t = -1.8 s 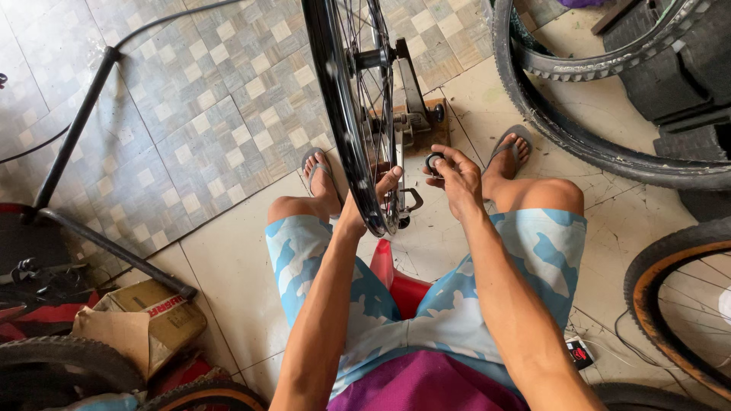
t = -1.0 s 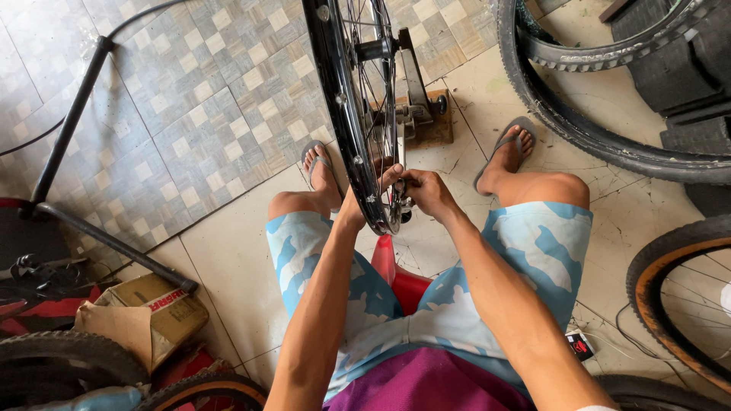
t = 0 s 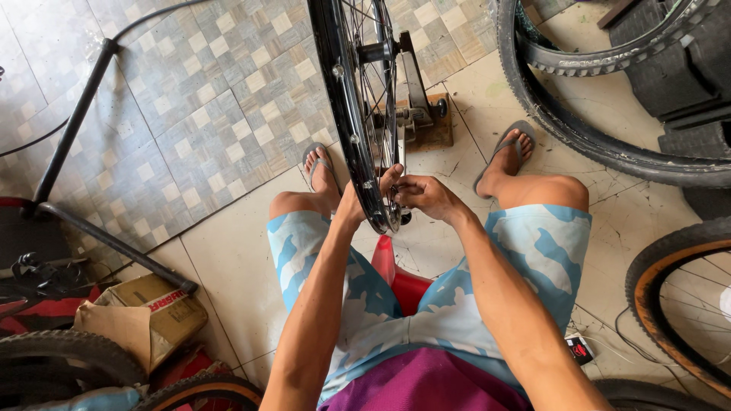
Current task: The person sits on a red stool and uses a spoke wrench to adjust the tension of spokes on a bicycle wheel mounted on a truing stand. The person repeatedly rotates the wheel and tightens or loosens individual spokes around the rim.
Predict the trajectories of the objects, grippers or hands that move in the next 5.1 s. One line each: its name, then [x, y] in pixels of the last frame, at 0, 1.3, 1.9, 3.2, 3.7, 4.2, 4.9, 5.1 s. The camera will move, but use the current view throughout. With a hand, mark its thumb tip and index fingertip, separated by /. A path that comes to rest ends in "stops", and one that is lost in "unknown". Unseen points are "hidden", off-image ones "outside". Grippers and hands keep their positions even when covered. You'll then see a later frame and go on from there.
black spoked bicycle wheel: [359, 80] [388, 80] [392, 75] [356, 79] stops
small black ring-shaped spoke wrench: [401, 190] [420, 173] hidden [411, 182] [407, 188] stops
left hand: [398, 174]/[399, 169] [388, 187]/[381, 188] [391, 181]/[389, 182] [402, 177]/[392, 181] [397, 174]/[396, 172] [394, 178]/[390, 177] [396, 176]/[383, 180] [399, 187]/[378, 192]
right hand: [397, 199]/[390, 188] [413, 178]/[413, 166] [384, 198]/[386, 168] [414, 179]/[409, 173] [403, 193]/[399, 185] [397, 197]/[404, 180] [396, 196]/[398, 174] [394, 199]/[405, 172]

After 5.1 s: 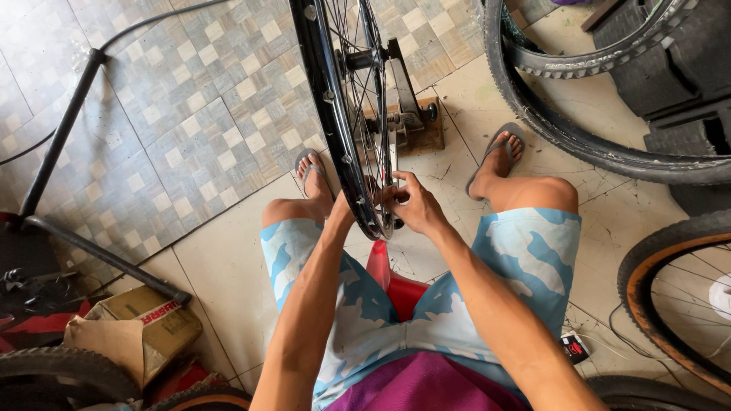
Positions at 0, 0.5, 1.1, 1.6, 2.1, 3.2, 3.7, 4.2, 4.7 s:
small black ring-shaped spoke wrench: [396, 195] [392, 197] [392, 198] [387, 196] [416, 171] [394, 193] stops
left hand: [392, 190]/[372, 196] [392, 191]/[369, 198] [392, 188]/[370, 197] [351, 163]/[355, 168] [374, 165]/[360, 151] [389, 181]/[386, 171] [389, 174]/[386, 168] [387, 178]/[373, 190] [384, 182]/[380, 179]
right hand: [388, 203]/[398, 175] [383, 208]/[397, 174] [385, 211]/[400, 173] [383, 200]/[385, 187] [421, 163]/[420, 170] [390, 191]/[398, 195] [391, 194]/[397, 201] [383, 198]/[392, 202] [382, 203]/[387, 191]

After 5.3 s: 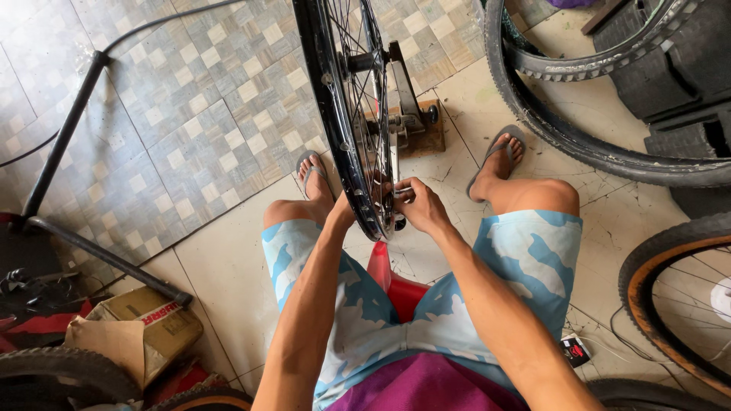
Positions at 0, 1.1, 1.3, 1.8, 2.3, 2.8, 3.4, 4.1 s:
left hand: [389, 185]/[384, 184] [388, 195]/[392, 191] [390, 184]/[373, 193] [391, 190]/[375, 194] [395, 195]/[391, 169] [391, 166]/[388, 163] [393, 166]/[388, 177] [390, 169]/[389, 177]
right hand: [395, 204]/[400, 190] [387, 214]/[402, 175] [387, 208]/[396, 171] [384, 209]/[397, 170] [387, 206]/[388, 202] [399, 190]/[405, 191] [395, 194]/[393, 200] [378, 202]/[396, 200]

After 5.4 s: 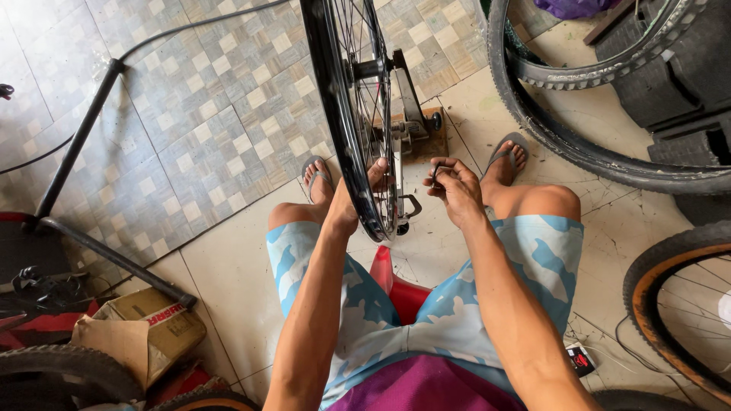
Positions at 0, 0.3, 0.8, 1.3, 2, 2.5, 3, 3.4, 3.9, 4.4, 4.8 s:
small black ring-shaped spoke wrench: [440, 175] [436, 174] [441, 165] [427, 185] [401, 199] [400, 201] [400, 200] [401, 200] [412, 186] [404, 193] [403, 194]
left hand: [382, 161]/[389, 169] [388, 167]/[392, 174] [388, 171]/[389, 173] [391, 184]/[392, 184] [393, 188]/[391, 185] [399, 194]/[381, 198] [395, 190]/[378, 200] [394, 195]/[378, 199] [393, 173]/[393, 174] [396, 172]/[395, 185] [393, 174]/[393, 181]
right hand: [437, 172]/[433, 163] [436, 171]/[436, 161] [449, 156]/[435, 147] [422, 183]/[422, 189] [397, 202]/[400, 204] [397, 209]/[394, 204] [393, 211]/[398, 180] [398, 206]/[395, 198] [413, 186]/[412, 177] [405, 196]/[395, 191] [397, 203]/[393, 191]

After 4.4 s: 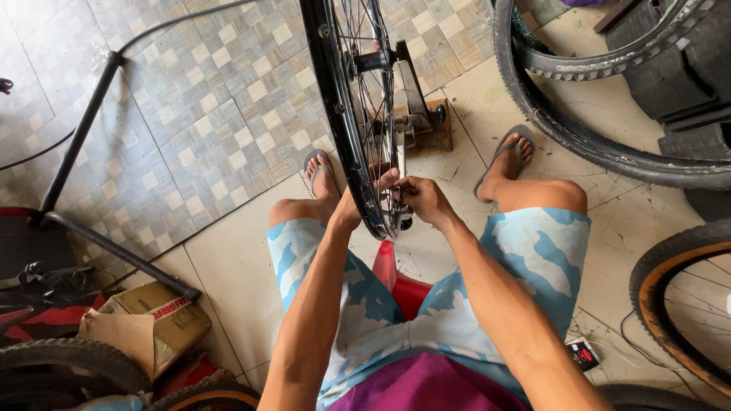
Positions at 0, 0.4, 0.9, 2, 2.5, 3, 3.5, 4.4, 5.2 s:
black spoked bicycle wheel: [354, 88] [353, 90] [354, 89] [370, 87] [380, 83] [410, 76] [401, 78] [361, 94] [392, 80]
small black ring-shaped spoke wrench: [403, 192] [402, 192] [401, 195] [401, 195] [415, 191] [449, 180] [458, 189] stops
left hand: [395, 171]/[394, 183] [392, 172]/[392, 180] [393, 193]/[375, 201] [394, 190]/[389, 196] [390, 169]/[392, 156] [407, 167]/[403, 156] [401, 165]/[398, 152] [333, 115]/[339, 107] [366, 152]/[368, 152]
right hand: [404, 195]/[394, 190] [396, 202]/[392, 190] [397, 204]/[397, 182] [394, 196]/[399, 195] [404, 194]/[405, 190] [449, 173]/[444, 166] [453, 184]/[451, 178] [454, 189]/[456, 182] [452, 191]/[454, 184]

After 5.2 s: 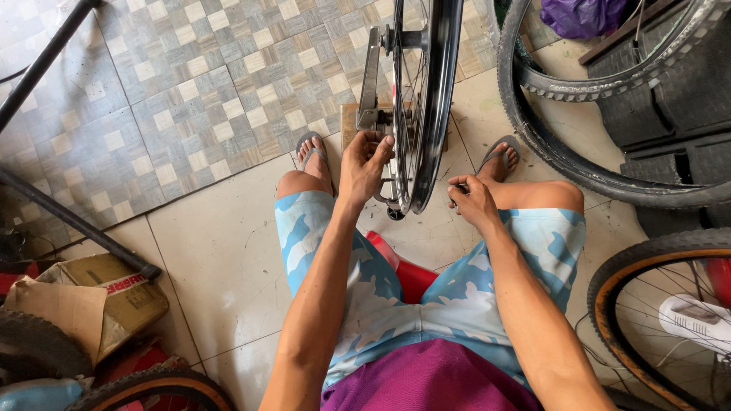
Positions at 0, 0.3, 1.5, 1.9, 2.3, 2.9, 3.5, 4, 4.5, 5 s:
black spoked bicycle wheel: [425, 71] [425, 70] [423, 71] [423, 71] [421, 71] [423, 71] [417, 75] [388, 74] [371, 69] [369, 67]
small black ring-shaped spoke wrench: [459, 190] [459, 190] [460, 190] [460, 190] [458, 191] [458, 191] [452, 194] [426, 181] [425, 173] [406, 183]
left hand: [390, 138]/[386, 139] [391, 142]/[384, 143] [378, 114]/[388, 131] [393, 133]/[393, 117] [387, 113]/[400, 90] [388, 110]/[410, 98] [402, 161]/[400, 157] [403, 170]/[392, 171] [403, 163]/[397, 156] [406, 163]/[396, 150]
right hand: [451, 189]/[451, 184] [449, 191]/[451, 184] [447, 191]/[452, 186] [448, 191]/[453, 186] [446, 191]/[451, 186] [445, 192]/[450, 186] [447, 196]/[446, 189] [425, 179]/[426, 181] [425, 176]/[425, 177] [407, 187]/[407, 187]

